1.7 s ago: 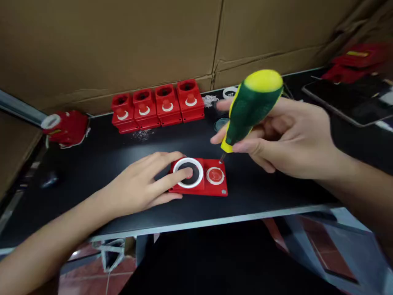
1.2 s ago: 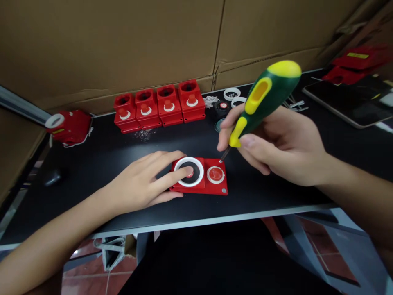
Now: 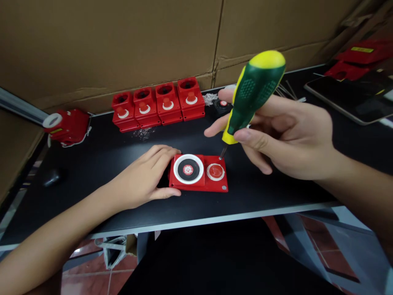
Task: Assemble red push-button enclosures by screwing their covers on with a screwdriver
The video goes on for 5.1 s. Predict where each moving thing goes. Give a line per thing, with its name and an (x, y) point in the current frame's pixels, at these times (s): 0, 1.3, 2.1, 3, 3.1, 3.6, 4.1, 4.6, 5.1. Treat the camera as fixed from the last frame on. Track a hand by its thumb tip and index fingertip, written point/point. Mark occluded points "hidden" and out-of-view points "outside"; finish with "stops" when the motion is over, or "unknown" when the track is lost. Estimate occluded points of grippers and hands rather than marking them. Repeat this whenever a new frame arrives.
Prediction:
green and yellow screwdriver: (249, 102) (256, 103) (253, 102) (263, 103) (253, 101) (263, 98) (241, 107) (272, 97) (258, 95)
right hand: (230, 136)/(212, 111) (232, 148)/(225, 124) (218, 157)/(230, 131) (216, 160)/(224, 137) (218, 161)/(229, 134) (226, 156)/(230, 142) (219, 155)/(224, 125) (218, 157)/(223, 143) (227, 142)/(216, 112)

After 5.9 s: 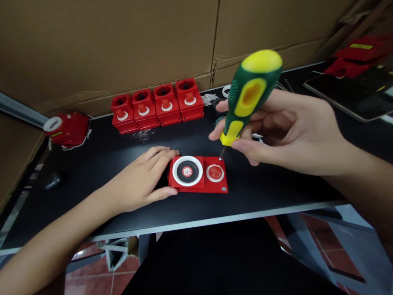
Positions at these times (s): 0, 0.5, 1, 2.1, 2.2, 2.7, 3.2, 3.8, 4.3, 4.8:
green and yellow screwdriver: (247, 100) (266, 94) (280, 93) (286, 83) (305, 68) (296, 68) (257, 82) (243, 139) (241, 137) (273, 113)
small silver screw: (220, 159) (220, 159) (220, 158) (220, 156) (221, 155) (242, 154) (246, 144) (238, 150) hidden hidden
right hand: (226, 153)/(220, 118) (221, 151)/(227, 130) (218, 154)/(224, 139) (240, 145)/(238, 135) (249, 133)/(255, 127) (250, 105)/(258, 115) (237, 105)/(266, 114) (238, 155)/(256, 150) (241, 149)/(259, 147) (260, 132)/(285, 129)

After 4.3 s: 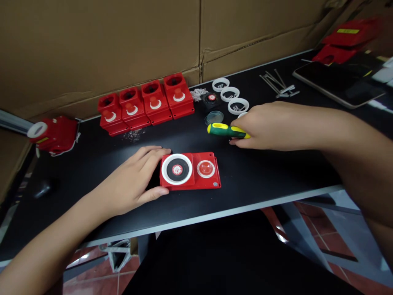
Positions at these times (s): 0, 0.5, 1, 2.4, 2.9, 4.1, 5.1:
green and yellow screwdriver: (232, 132) (263, 106) (249, 123) (255, 107) (218, 110) (236, 111) (240, 114)
red enclosure cover with white ring: (190, 171) (191, 172) (191, 171) (184, 160) (185, 159) (187, 160) (188, 160)
black insert with red and white centre: (177, 170) (177, 170) (177, 169) (173, 161) (174, 159) stops
small silver screw: (216, 184) (216, 184) (216, 184) (209, 165) (209, 163) (211, 165) (213, 166)
left hand: (171, 195)/(170, 155) (172, 195)/(171, 155) (170, 195)/(170, 156) (172, 184)/(162, 159) (172, 180)/(163, 150) (171, 181)/(163, 150) (175, 186)/(169, 154)
right hand: (233, 144)/(250, 140) (252, 125)/(275, 121) (249, 138)/(259, 130) (216, 152)/(220, 155) (200, 167)/(210, 139) (210, 156)/(214, 139) (208, 172)/(218, 137)

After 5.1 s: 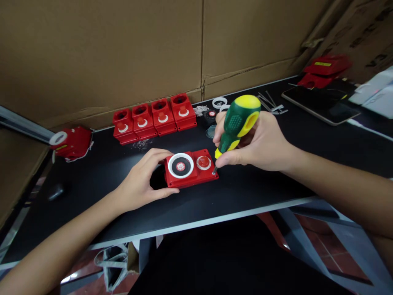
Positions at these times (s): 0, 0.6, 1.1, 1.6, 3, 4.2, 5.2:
green and yellow screwdriver: (235, 129) (220, 132) (229, 120) (221, 127) (231, 128) (234, 122) (243, 124)
left hand: (180, 191)/(174, 161) (179, 188)/(175, 158) (179, 186)/(175, 155) (176, 185)/(180, 164) (174, 182)/(179, 163) (177, 187)/(172, 151) (177, 185)/(173, 157)
right hand: (210, 175)/(218, 147) (212, 159)/(199, 136) (203, 163)/(215, 137) (209, 161)/(214, 138) (209, 161)/(219, 134) (215, 156)/(207, 132) (210, 167)/(212, 150)

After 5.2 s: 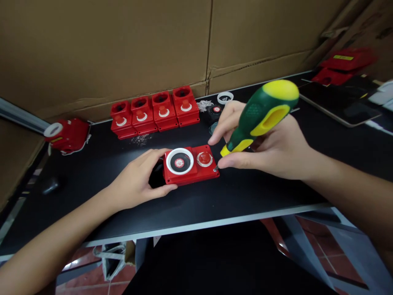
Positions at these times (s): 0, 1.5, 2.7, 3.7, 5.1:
green and yellow screwdriver: (255, 121) (248, 112) (281, 119) (270, 138) hidden
red enclosure cover with white ring: (191, 164) (190, 164) (188, 164) (189, 163) (180, 206)
red enclosure base: (192, 180) (191, 181) (191, 180) (193, 179) (189, 165)
left hand: (176, 184)/(172, 154) (174, 184)/(172, 155) (175, 184)/(169, 154) (176, 184)/(170, 153) (158, 228)/(158, 188)
right hand: (213, 169)/(216, 150) (218, 166)/(217, 137) (248, 139)/(283, 142) (258, 150)/(261, 132) (183, 176)/(175, 166)

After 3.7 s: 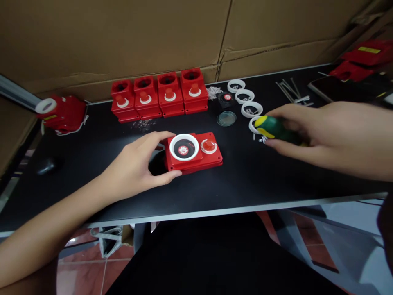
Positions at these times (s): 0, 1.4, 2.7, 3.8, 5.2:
green and yellow screwdriver: (279, 131) hidden (220, 134) stops
red enclosure cover with white ring: (194, 152) (185, 193) (200, 197) (202, 190) (204, 191)
red enclosure base: (196, 168) (194, 154) (200, 161) (203, 153) (203, 153)
black insert with red and white centre: (184, 150) (183, 151) (192, 155) (191, 151) (230, 94)
left hand: (180, 172)/(174, 140) (161, 213)/(163, 174) (179, 212)/(183, 183) (186, 208)/(186, 176) (188, 212)/(189, 176)
right hand: (266, 143)/(270, 125) (188, 164)/(180, 153) (199, 166)/(195, 160) (224, 125)/(236, 122) (233, 102)/(226, 94)

